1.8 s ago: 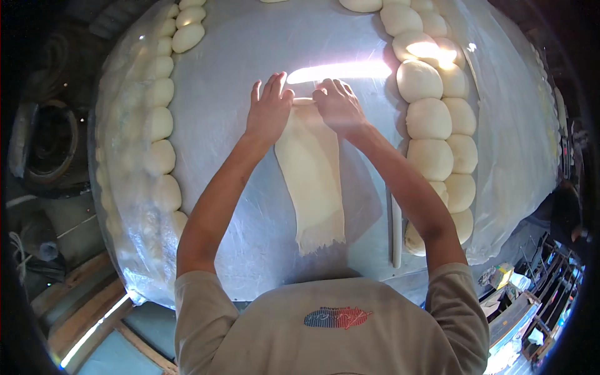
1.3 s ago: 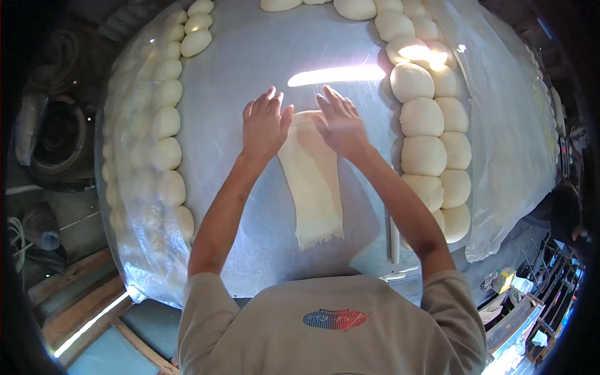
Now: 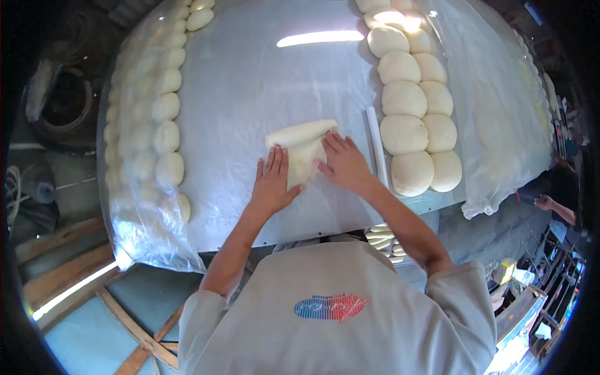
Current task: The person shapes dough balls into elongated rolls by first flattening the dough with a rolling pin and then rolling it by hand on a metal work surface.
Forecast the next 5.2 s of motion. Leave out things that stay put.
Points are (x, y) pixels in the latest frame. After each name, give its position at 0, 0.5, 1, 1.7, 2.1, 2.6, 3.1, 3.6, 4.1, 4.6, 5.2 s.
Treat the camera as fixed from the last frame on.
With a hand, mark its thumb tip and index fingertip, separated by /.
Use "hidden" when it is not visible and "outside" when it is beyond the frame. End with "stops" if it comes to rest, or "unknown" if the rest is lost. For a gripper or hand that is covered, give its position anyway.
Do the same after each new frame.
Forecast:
pale dough piece: (302, 142) (303, 163) (304, 183) (294, 125) (298, 113) (288, 125) (292, 111) (295, 127) (303, 131) (357, 159) (446, 247)
left hand: (299, 183)/(282, 151) (300, 202)/(281, 171) (294, 229)/(281, 192) (322, 151)/(303, 119) (310, 115)/(294, 90) (285, 163)/(260, 131) (286, 99)/(271, 81) (274, 135)/(256, 113) (253, 203)/(234, 185) (272, 197)/(266, 171) (304, 189)/(297, 162)
right hand: (318, 160)/(325, 132) (324, 193)/(330, 164) (334, 215)/(327, 182) (291, 143)/(290, 116) (297, 109)/(298, 84) (306, 136)/(310, 106) (290, 83)/(296, 64) (316, 125)/(325, 99) (249, 154)/(238, 139) (327, 185)/(336, 174) (442, 250)/(450, 245)

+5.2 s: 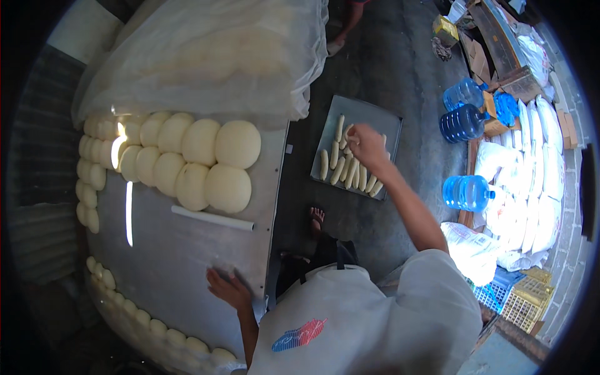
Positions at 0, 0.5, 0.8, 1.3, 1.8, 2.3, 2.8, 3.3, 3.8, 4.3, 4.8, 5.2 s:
pale dough piece: (93, 221) (93, 221) (93, 221) (93, 215) (77, 238) (156, 270) (156, 270) (161, 255) (156, 253) (153, 250) (152, 253) (161, 252)
white rolling pin: (213, 218) (213, 218) (213, 218) (213, 218) (213, 218) (213, 218) (164, 256) (146, 252) (132, 246) (135, 247) (163, 260) (188, 260)
left hand: (231, 274)/(211, 270) (236, 275)/(215, 273) (209, 288)/(194, 293) (217, 287)/(203, 297) (208, 287)/(197, 296) (202, 288)/(189, 298) (164, 292)/(150, 303) (138, 268)/(132, 272) (126, 255)/(120, 261) (130, 262)/(124, 265) (169, 270)/(162, 277) (187, 262)/(174, 274)
right hand: (351, 145)/(350, 131) (306, 249)/(305, 244) (246, 263)/(251, 258) (101, 229)/(90, 225) (75, 230)/(76, 232) (206, 232)/(195, 214) (178, 250)/(168, 244) (130, 239)/(116, 225) (122, 236)/(109, 226) (137, 233)/(128, 227) (166, 245)/(149, 233) (181, 249)/(165, 233)

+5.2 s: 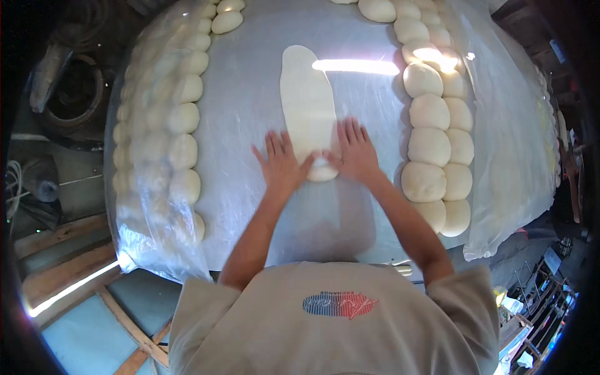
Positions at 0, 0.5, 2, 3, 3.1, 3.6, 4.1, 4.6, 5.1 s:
pale dough piece: (309, 112) (311, 136) (306, 117) (311, 132) (305, 135) (307, 137) (308, 140) (309, 136) (303, 134)
white rolling pin: (320, 161) (317, 222) (394, 194) stops
left hand: (309, 155)/(280, 132) (313, 245)/(292, 220) (259, 65)/(269, 62) (294, 216)/(296, 203) (292, 221)/(294, 205) (299, 229)/(294, 215) (282, 216)/(282, 207) (265, 173)/(263, 168) (287, 65)/(282, 57)
right hand: (329, 148)/(344, 123) (350, 219)/(350, 205) (345, 59)/(335, 49) (329, 214)/(326, 201) (325, 222)/(326, 206) (311, 223)/(315, 201) (299, 235)/(302, 213) (307, 243)/(312, 222) (304, 140)/(299, 128)

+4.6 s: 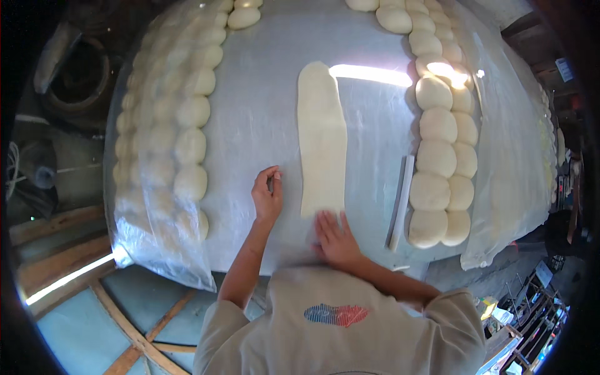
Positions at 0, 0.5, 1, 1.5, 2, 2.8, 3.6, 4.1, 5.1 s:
pale dough piece: (322, 141) (316, 138) (321, 143) (320, 145) (321, 145) (321, 152) (325, 155) (326, 163) (323, 193)
left hand: (277, 174)/(275, 169) (306, 68)/(302, 59) (309, 68)/(311, 66) (308, 70)/(307, 67) (301, 90)/(306, 83) (316, 101)/(310, 75) (325, 162)/(309, 132) (324, 186)/(311, 152) (311, 231)/(297, 201)
right hand: (314, 247)/(320, 226) (319, 144)/(315, 133) (324, 73)/(322, 71) (321, 66)/(321, 62) (332, 91)/(326, 86) (322, 110)/(326, 85) (334, 158)/(340, 134) (337, 175)/(349, 149) (340, 225)/(347, 199)

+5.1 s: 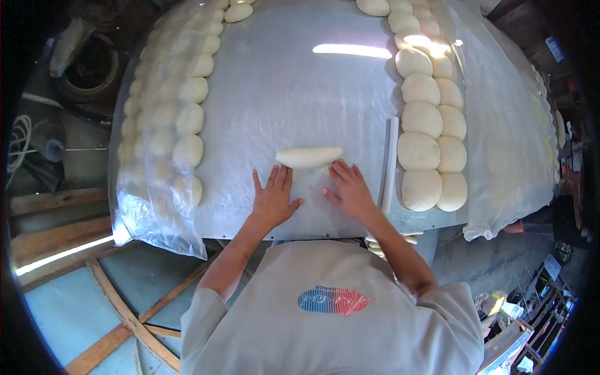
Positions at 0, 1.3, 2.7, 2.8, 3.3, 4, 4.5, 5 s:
pale dough piece: (309, 157) (305, 128) (314, 128) (312, 123) (313, 140) (305, 133) (321, 149) (356, 195)
left hand: (299, 195)/(285, 165) (328, 159)/(323, 129) (323, 107)/(309, 87) (315, 95)/(304, 78) (300, 143)/(292, 117) (295, 106)/(282, 89) unknown
right hand: (328, 189)/(334, 162) (310, 156)/(312, 131) (317, 107)/(321, 87) (315, 97)/(318, 79) (325, 154)/(330, 128) (306, 113)/(317, 94) (265, 167)/(259, 149) (351, 205)/(357, 192)

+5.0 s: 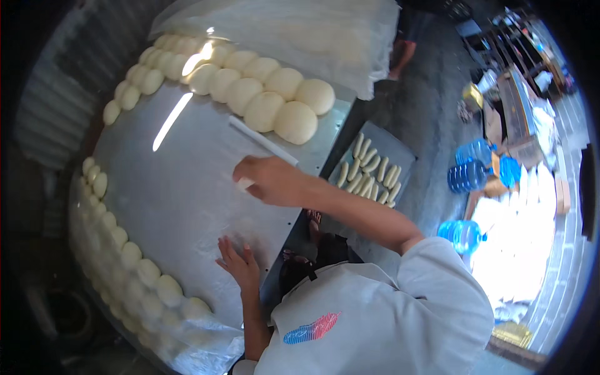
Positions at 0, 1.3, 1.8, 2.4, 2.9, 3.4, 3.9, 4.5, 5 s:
pale dough piece: (111, 112) (111, 112) (111, 112) (113, 110) (122, 136) (188, 190) (188, 187) (185, 185) (191, 191)
white rolling pin: (263, 142) (263, 142) (263, 142) (263, 142) (263, 142) (263, 142) (263, 142) (203, 174) (189, 190)
left hand: (246, 246)/(225, 238) (248, 226)/(228, 219) (204, 240)/(186, 246) (210, 238)/(195, 246) (203, 237)/(185, 244) (182, 209)/(172, 212) (178, 188)/(166, 192) (156, 206)/(142, 209) (185, 213)/(174, 213)
right hand: (251, 191)/(241, 180) (341, 193)/(343, 188) (180, 105)/(176, 83) (120, 124)/(118, 118) (146, 131)/(137, 132) (201, 169)/(200, 154) (179, 159)/(182, 144) (217, 177)/(202, 166) (199, 183)/(185, 162)

